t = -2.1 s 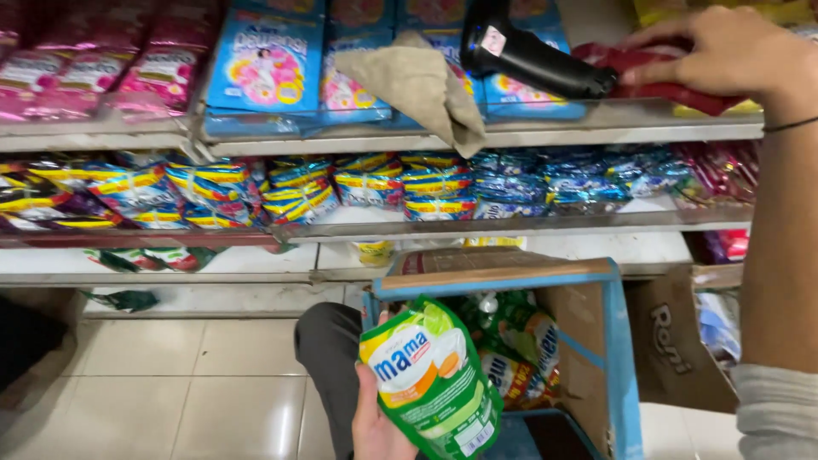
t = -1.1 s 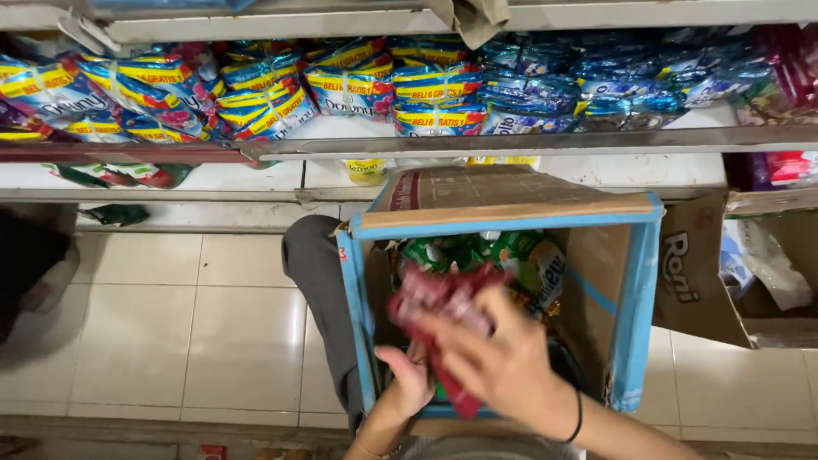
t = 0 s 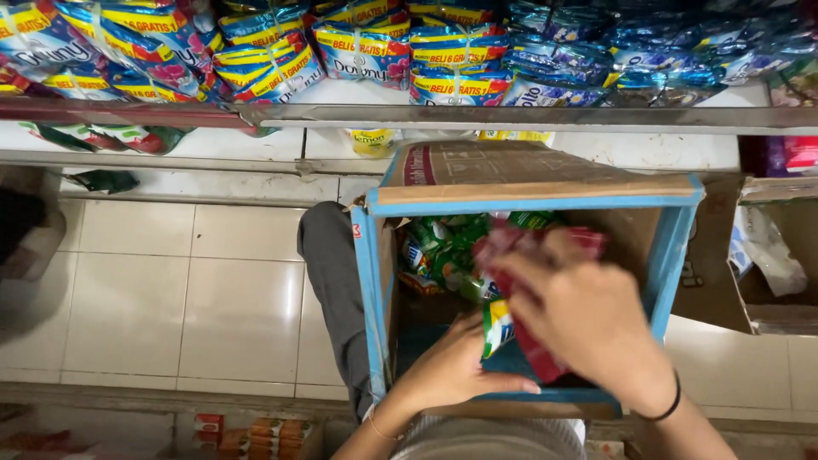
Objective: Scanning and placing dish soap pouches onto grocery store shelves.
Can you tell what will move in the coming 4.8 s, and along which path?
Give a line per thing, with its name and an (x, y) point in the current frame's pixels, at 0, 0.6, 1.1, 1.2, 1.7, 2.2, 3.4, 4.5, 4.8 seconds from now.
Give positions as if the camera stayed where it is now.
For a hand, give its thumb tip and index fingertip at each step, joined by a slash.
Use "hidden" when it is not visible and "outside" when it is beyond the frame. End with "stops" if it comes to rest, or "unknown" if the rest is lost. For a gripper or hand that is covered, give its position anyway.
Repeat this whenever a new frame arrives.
green Mama Lemon dish soap pouch: (498, 330) (481, 334) (472, 327) (467, 325) (440, 316) (443, 320) (458, 293) (476, 296) (454, 291)
red striped cloth: (530, 281) (499, 275) (512, 268) (512, 273) (485, 325) (514, 331) (446, 349) (482, 339) (469, 372)
left hand: (534, 393)/(530, 327) (491, 346)/(489, 330) (485, 331)/(493, 310) (474, 332)/(484, 307) (412, 316)/(449, 274) (414, 310)/(450, 269) (413, 302)/(452, 273) (446, 305)/(477, 266) (420, 289)/(445, 244)
right hand: (514, 302)/(497, 266) (487, 315)/(467, 262) (499, 316)/(506, 269) (502, 314)/(520, 274) (475, 349)/(501, 305) (491, 352)/(513, 335) (461, 363)/(446, 339) (491, 364)/(464, 351) (477, 395)/(452, 380)

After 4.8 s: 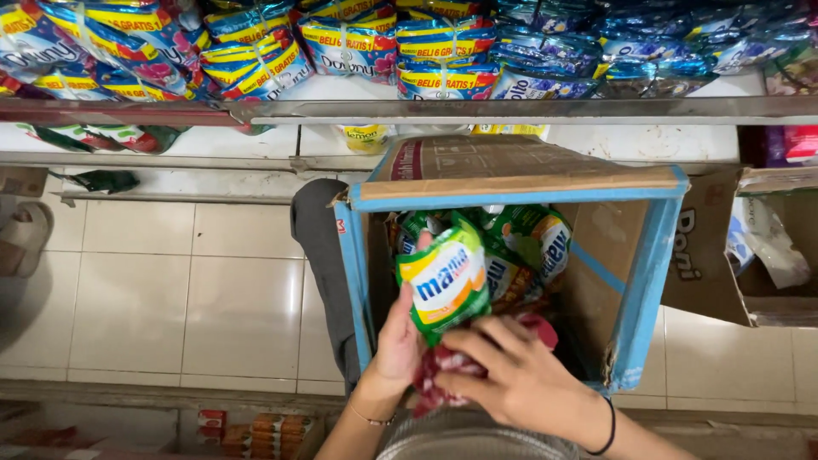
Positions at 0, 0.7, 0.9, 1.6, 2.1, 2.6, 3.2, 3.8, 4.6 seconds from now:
green Mama Lemon dish soap pouch: (445, 284) (446, 296) (472, 346) (459, 320) (453, 301) (473, 291) (466, 342) (469, 326) (464, 341)
red striped cloth: (460, 364) (479, 375) (507, 299) (524, 300) (508, 337) (507, 303) (519, 327) (466, 299) (490, 298)
left hand: (410, 282)/(436, 238) (393, 284)/(420, 241) (432, 301)/(473, 265) (405, 286)/(431, 246) (380, 291)/(429, 241) (383, 326)/(451, 244) (441, 308)/(494, 268) (438, 306)/(464, 283) (420, 307)/(479, 272)
right hand: (468, 386)/(443, 372) (483, 396)/(465, 382) (488, 338)/(484, 310) (497, 322)/(514, 293) (460, 365)/(502, 318) (457, 338)/(497, 287) (494, 363)/(491, 309) (448, 335)/(417, 331) (493, 306)/(480, 302)

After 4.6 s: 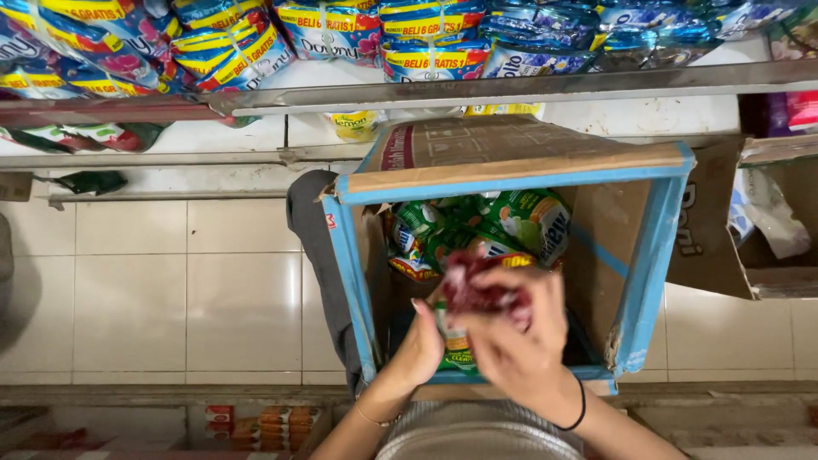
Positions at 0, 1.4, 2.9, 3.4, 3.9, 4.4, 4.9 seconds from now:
green Mama Lemon dish soap pouch: (460, 335) (462, 281) (423, 259) (428, 254) (423, 280) (433, 305) (418, 309)
red striped cloth: (483, 291) (465, 328) (450, 344) (433, 317) (471, 318) (526, 313) (562, 309)
left hand: (413, 303)/(474, 262) (394, 278)/(458, 237) (345, 262)/(365, 200) (362, 265)/(391, 211) (359, 273)/(389, 220) (344, 297)/(367, 267) (475, 341)/(459, 290)
right hand: (487, 299)/(473, 296) (437, 361)/(403, 352) (415, 388)/(402, 393) (422, 349)/(397, 342) (464, 330)/(453, 319) (514, 313)/(573, 252) (530, 301)/(577, 237)

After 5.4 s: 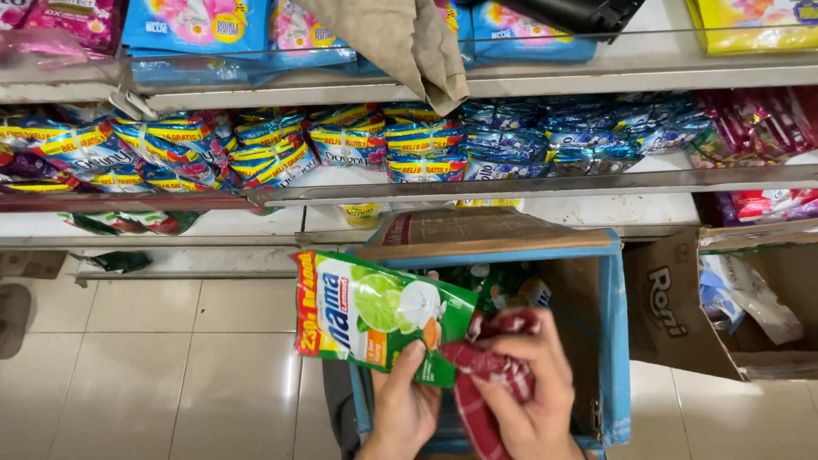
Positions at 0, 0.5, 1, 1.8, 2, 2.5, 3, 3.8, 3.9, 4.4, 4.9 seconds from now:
green Mama Lemon dish soap pouch: (383, 317) (374, 310) (404, 317) (395, 309) (388, 301) (393, 315) (389, 278) (385, 253) (378, 258) (380, 250) (403, 268)
red striped cloth: (492, 371) (515, 348) (509, 331) (501, 346) (470, 396) (497, 373) (563, 348) outside stops
black handheld barcode scanner: (562, 10) (562, 10) (562, 10) (562, 10) (562, 10) (562, 10) (562, 10) outside outside (451, 383) (484, 373)
left hand: (420, 345)/(401, 287) (398, 324)/(385, 273) (439, 354)/(426, 307) (435, 338)/(415, 299) (432, 332)/(417, 296) (451, 351)/(421, 302) (448, 313)/(427, 272) (400, 278)/(390, 245) (394, 278)/(384, 245) (380, 285)/(377, 243) (401, 352)/(409, 264)
right hand: (472, 371)/(488, 346) (496, 337)/(509, 305) (486, 339)/(501, 309) (492, 344)/(503, 318) (472, 383)/(477, 357) (485, 366)/(490, 342) (567, 381)/(560, 349) (519, 14)/outside (518, 10)/outside (432, 342)/(452, 337) (472, 350)/(478, 336)

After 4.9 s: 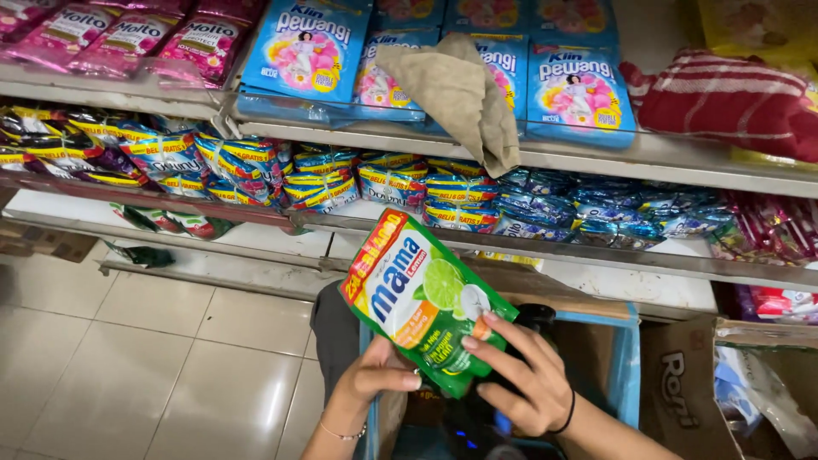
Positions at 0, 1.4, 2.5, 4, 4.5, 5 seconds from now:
green Mama Lemon dish soap pouch: (426, 302) (328, 302) (347, 309) (489, 220) hidden outside
black handheld barcode scanner: (492, 415) (495, 428) (508, 420) (647, 24) stops
left hand: (411, 383)/(429, 300) (345, 319)/(319, 286) (367, 332)/(340, 294) (544, 315)/(533, 232) unknown
right hand: (481, 392)/(489, 378) outside/(521, 432) outside/(535, 436) (502, 233)/(520, 194) unknown

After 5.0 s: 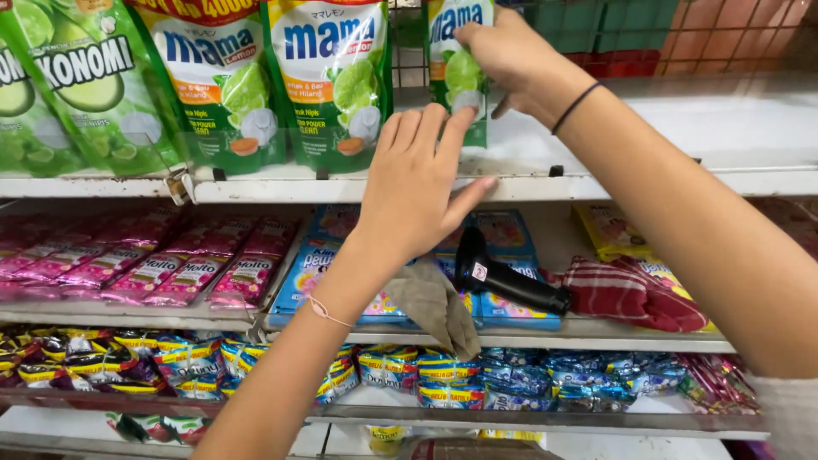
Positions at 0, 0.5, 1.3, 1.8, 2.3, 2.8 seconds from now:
green Mama Lemon dish soap pouch: (460, 64) (444, 60) (404, 71) (399, 90) (400, 79) (402, 68)
left hand: (493, 182)/(468, 113) (494, 179)/(464, 131) (488, 188)/(460, 132) (487, 191)/(457, 129) stops
right hand: (458, 23)/(457, 27) (444, 87)/(465, 78) (417, 19)/(410, 25) (409, 26)/(399, 32) (399, 64)/(419, 77) (415, 88)/(396, 98)

